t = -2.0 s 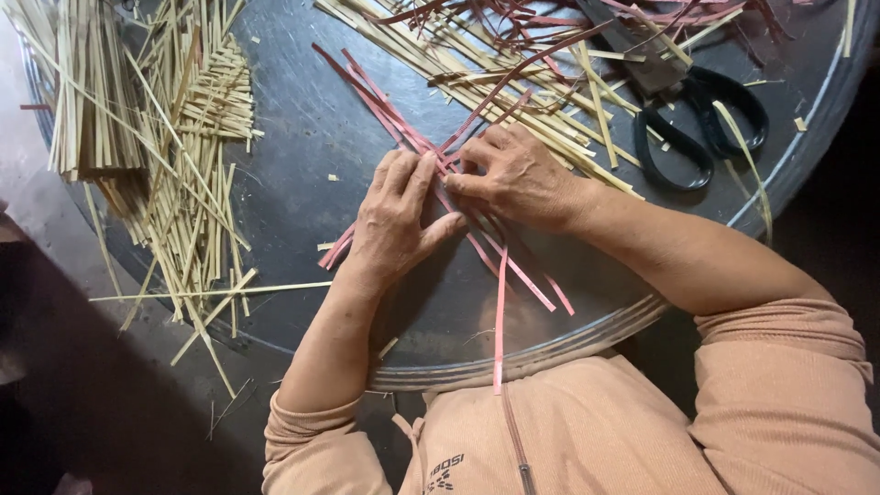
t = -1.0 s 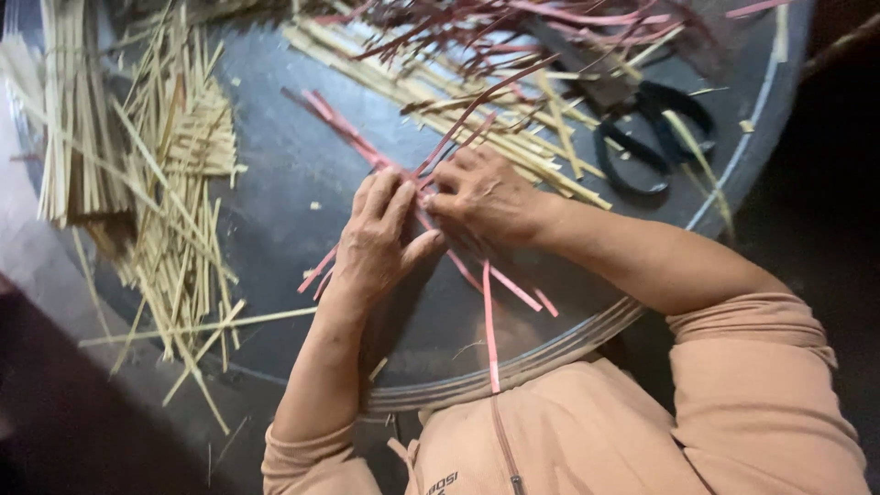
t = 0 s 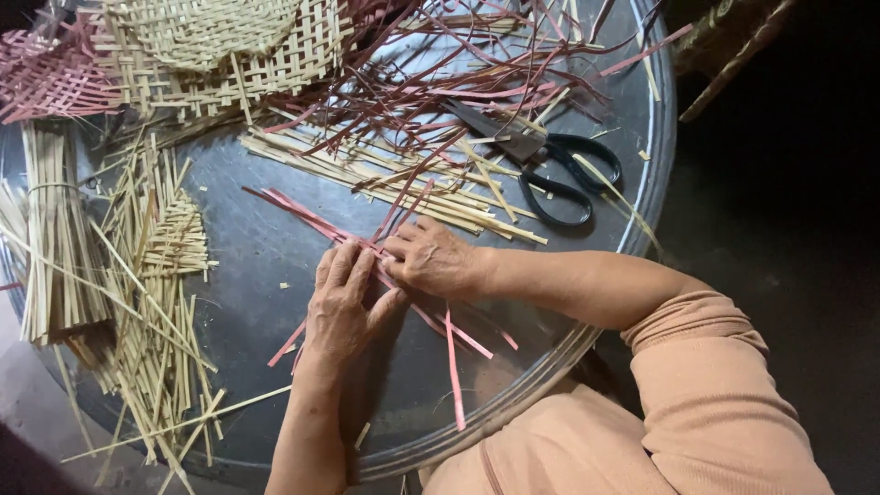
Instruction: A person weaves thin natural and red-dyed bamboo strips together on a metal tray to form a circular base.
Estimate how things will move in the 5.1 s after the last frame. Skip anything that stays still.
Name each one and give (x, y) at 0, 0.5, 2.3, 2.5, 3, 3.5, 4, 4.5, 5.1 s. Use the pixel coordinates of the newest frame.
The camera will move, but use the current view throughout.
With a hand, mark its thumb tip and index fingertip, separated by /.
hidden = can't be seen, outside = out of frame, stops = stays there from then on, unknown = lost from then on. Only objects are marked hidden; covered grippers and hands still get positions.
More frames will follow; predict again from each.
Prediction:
woven red bamboo strips: (375, 253) (366, 254) (357, 258) stops
single red bamboo strip: hidden hidden hidden hidden hidden (421, 189) (306, 185) (291, 184) (259, 201)
left hand: (403, 293)/(371, 251) (399, 288)/(365, 250) (389, 289)/(373, 269) (388, 289)/(373, 270) (397, 287)/(375, 258) (394, 287)/(373, 259) (385, 283)/(370, 271) (389, 285)/(366, 270) (390, 290)/(369, 268)

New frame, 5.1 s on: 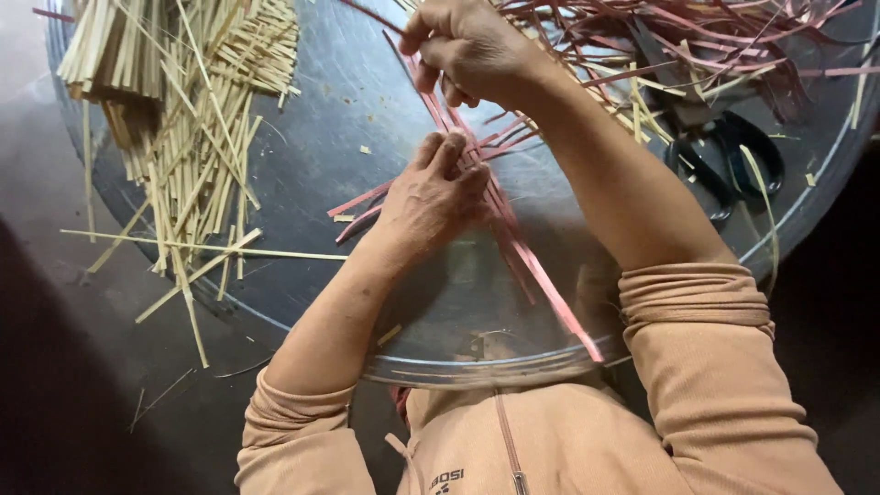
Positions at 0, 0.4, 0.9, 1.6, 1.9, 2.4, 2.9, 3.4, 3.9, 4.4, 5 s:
woven red bamboo strips: (472, 154) (467, 154) (467, 152) (473, 147) (461, 145) (454, 154) stops
single red bamboo strip: (413, 37) (417, 13) (413, 24) (437, 4) (398, 35) (406, 42) (401, 47) (397, 42) (398, 60) (404, 74) (411, 71)
left hand: (488, 208)/(482, 174) (490, 198)/(484, 173) (491, 205)/(481, 176) (483, 201)/(490, 165) (491, 206)/(487, 180) (489, 205)/(467, 187) (485, 205)/(467, 184) (482, 207)/(467, 185) (481, 210)/(471, 186) (482, 205)/(475, 186) (483, 206)/(466, 188)
right hand: (430, 59)/(403, 63) (446, 29)/(421, 36) (436, 72)/(426, 72) outside/(405, 54) (392, 33)/(403, 66) (435, 71)/(410, 87) (443, 81)/(405, 47) (414, 50)/(401, 56) (424, 92)/(396, 64) (418, 86)/(403, 90) (427, 82)/(407, 71)

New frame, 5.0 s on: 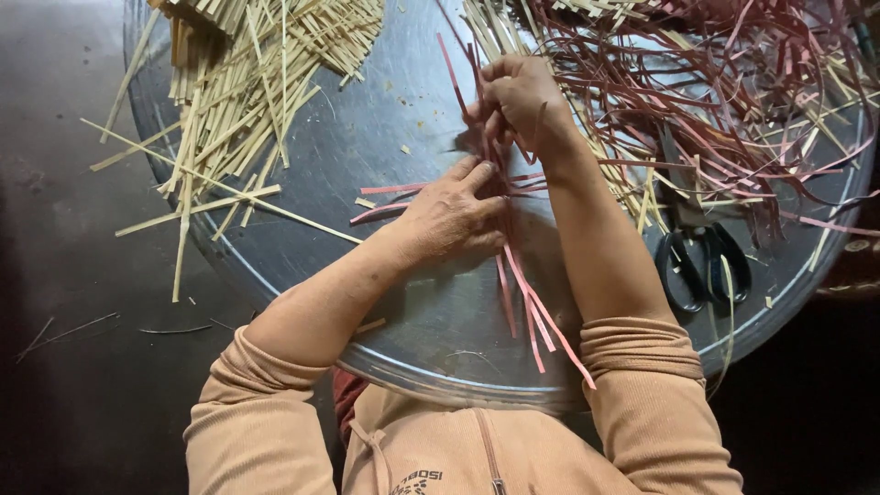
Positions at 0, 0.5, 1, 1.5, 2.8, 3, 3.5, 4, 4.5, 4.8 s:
woven red bamboo strips: (496, 179) (495, 178) (494, 176) (489, 179) (500, 186) (497, 188) (512, 189) (522, 192) (514, 186) (515, 181)
single red bamboo strip: (484, 94) (471, 132) (490, 168) (490, 172) (502, 179) (500, 180) (512, 181) (523, 183) hidden hidden
left hand: (507, 230)/(498, 210) (503, 233)/(512, 201) (508, 228)/(503, 202) (502, 236)/(503, 203) (508, 240)/(493, 178) (509, 240)/(493, 179) (503, 241)/(499, 181) (510, 240)/(517, 177) (511, 238)/(517, 176) (494, 196)/(502, 168)
right hand: (493, 108)/(482, 93) (501, 128)/(468, 131) (533, 150)/(504, 160) (516, 166)/(517, 165) (505, 224)/(507, 181) (503, 222)/(509, 182) (515, 221)/(528, 223) (519, 220)/(526, 212) (516, 220)/(534, 161) (521, 201)/(542, 163)

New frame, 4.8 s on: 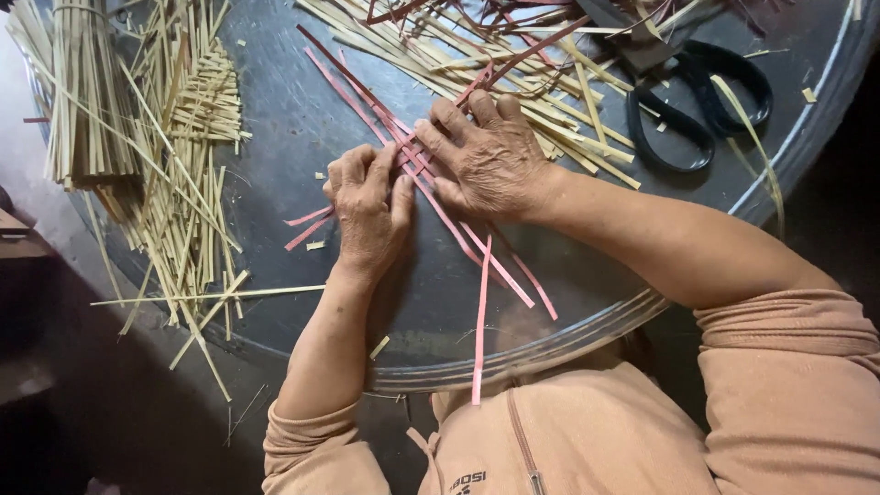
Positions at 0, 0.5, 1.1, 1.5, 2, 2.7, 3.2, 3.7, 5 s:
left hand: (406, 177)/(395, 146) (405, 170)/(404, 148) (412, 182)/(413, 153) (410, 178)/(409, 154) (412, 177)/(415, 148) (409, 170)/(408, 150) (408, 170)/(394, 139) (407, 171)/(398, 147) (411, 170)/(410, 140)
right hand: (426, 171)/(420, 123) (428, 162)/(421, 123) (425, 163)/(430, 140) (394, 130)/(395, 122) (397, 124)/(402, 121) (443, 203)/(446, 193) (431, 148)/(409, 120) (428, 159)/(414, 124) (435, 152)/(423, 117)

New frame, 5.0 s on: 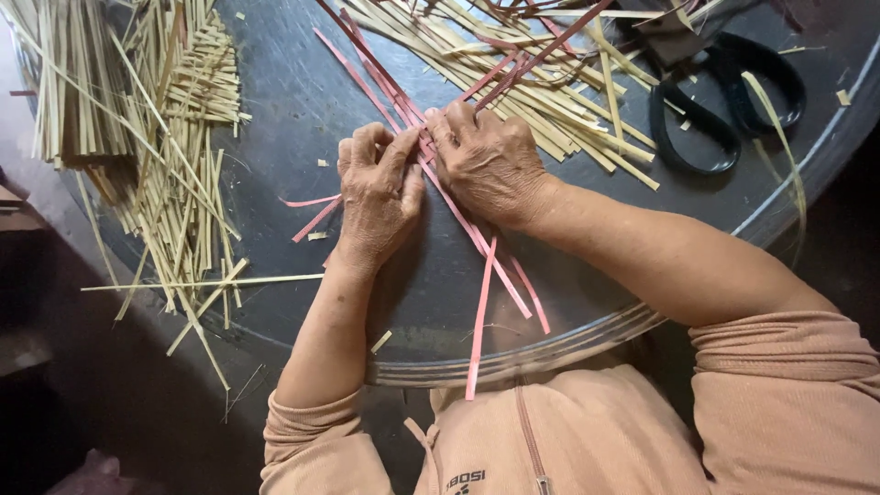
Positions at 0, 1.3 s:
left hand: (417, 166)/(417, 134) (410, 161)/(408, 158)
right hand: (443, 148)/(432, 110) (447, 127)/(436, 106)

